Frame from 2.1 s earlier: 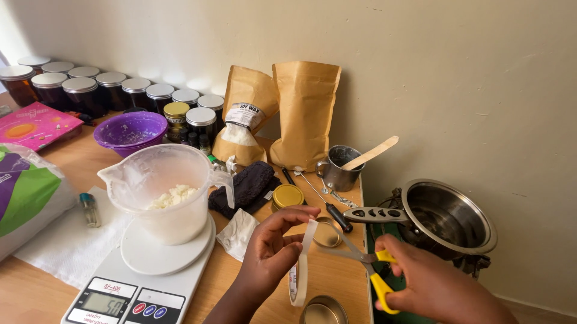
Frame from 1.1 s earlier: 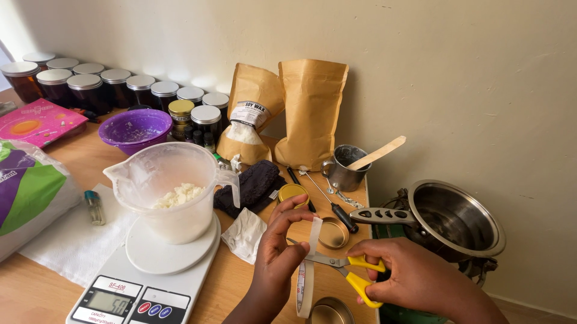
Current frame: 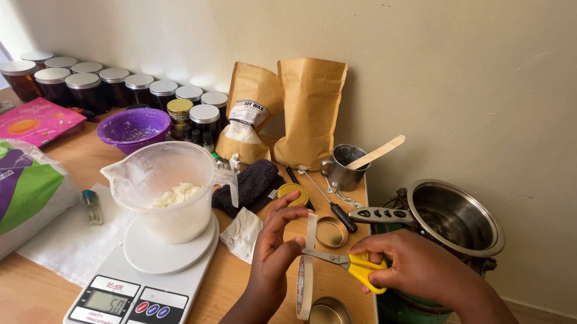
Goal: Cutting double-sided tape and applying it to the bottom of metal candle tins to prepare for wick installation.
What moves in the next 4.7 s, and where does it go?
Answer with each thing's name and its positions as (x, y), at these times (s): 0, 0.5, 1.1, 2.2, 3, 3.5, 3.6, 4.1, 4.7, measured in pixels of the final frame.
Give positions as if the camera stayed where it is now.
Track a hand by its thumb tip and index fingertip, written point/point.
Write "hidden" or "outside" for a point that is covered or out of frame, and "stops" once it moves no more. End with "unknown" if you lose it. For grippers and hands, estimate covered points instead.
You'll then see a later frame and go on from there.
yellow-handled scissors: (348, 263) (353, 255) (334, 266) (339, 275) (341, 272) (346, 274) stops
short strip of white tape: hidden (292, 207) (300, 200) (313, 224) (317, 224) (286, 206) (288, 206) (295, 211) (349, 255)
left hand: (302, 242)/(310, 216) (285, 222)/(283, 197) (314, 232)/(287, 191) (316, 235)/(307, 204) (318, 237)/(318, 210) (281, 206)/(277, 198) (289, 212)/(279, 196) (303, 225)/(285, 200) (345, 265)/(349, 244)
right hand: (371, 281)/(350, 259) (363, 290)/(353, 247) (351, 277)/(334, 256) (355, 288)/(342, 267) (349, 296)/(341, 267) (351, 276)/(349, 259) (350, 274)/(349, 260) (353, 267)/(349, 266) (352, 265)/(360, 248)

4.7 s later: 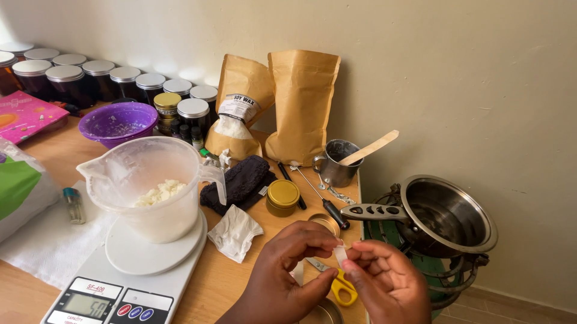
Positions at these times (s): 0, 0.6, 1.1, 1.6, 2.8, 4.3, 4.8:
yellow-handled scissors: (334, 277) (334, 277) (334, 277) (334, 277) (334, 277) (354, 263) (351, 261)
roll of double-sided tape: (297, 274) (297, 274) (297, 274) (297, 274) (297, 274) (302, 252) (305, 257)
short strip of white tape: (341, 256) (352, 267) (346, 284) hidden hidden hidden hidden
left hand: (336, 267)/(341, 245) (350, 275)/(346, 271) (342, 280)/(336, 250) (341, 274)/(340, 263) (261, 209)/(271, 230) (301, 287)/(313, 225) (304, 294)/(317, 230)
right hand: (344, 265)/(353, 247) (348, 266)/(347, 249) (342, 293)/(346, 280) (345, 280)/(336, 238) (315, 223)/(304, 214) (348, 308)/(350, 250) (352, 301)/(351, 248)

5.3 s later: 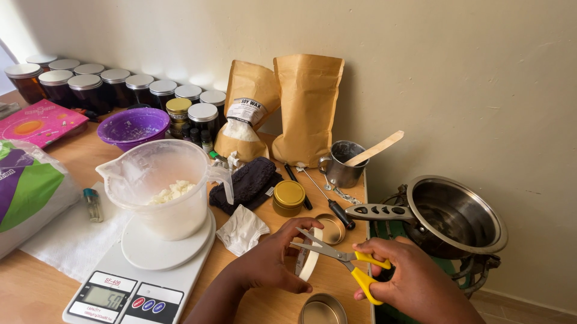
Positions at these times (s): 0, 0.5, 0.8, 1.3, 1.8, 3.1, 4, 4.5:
yellow-handled scissors: (350, 260) (350, 260) (351, 260) (351, 260) (362, 247) (339, 265) (333, 265) (333, 265)
roll of double-sided tape: (308, 255) (309, 254) (309, 254) (308, 253) (307, 251) (317, 253) (319, 256) (301, 244)
left hand: (307, 292)/(321, 230) (308, 292)/(322, 228) (309, 291)/(321, 229) (307, 291)/(320, 229) (306, 288)/(316, 223) (323, 291)/(328, 223) (324, 287)/(329, 222) (324, 253)/(297, 230)
right hand: (360, 296)/(353, 249) (369, 290)/(355, 251) (372, 290)/(356, 251) (370, 291)/(357, 256) (357, 287)/(360, 242) (367, 275)/(341, 261) (344, 258)/(342, 259) (347, 271)/(348, 272)

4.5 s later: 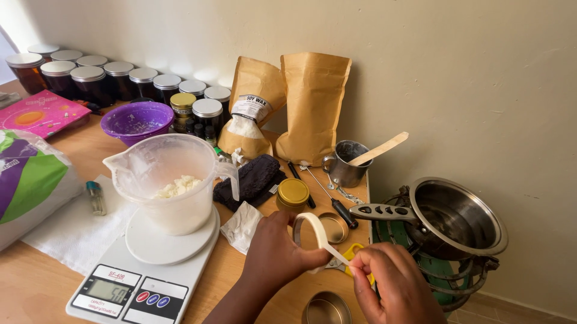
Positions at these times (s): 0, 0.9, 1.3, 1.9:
roll of double-sided tape: (309, 241) (306, 275) (307, 276) (301, 288)
left hand: (332, 251)/(304, 227) (337, 276)/(326, 252) (338, 260)/(335, 256) (318, 225)/(329, 240)
right hand: (355, 269)/(356, 270) (350, 236)/(354, 238) (344, 223)/(346, 229) (353, 257)/(351, 259)

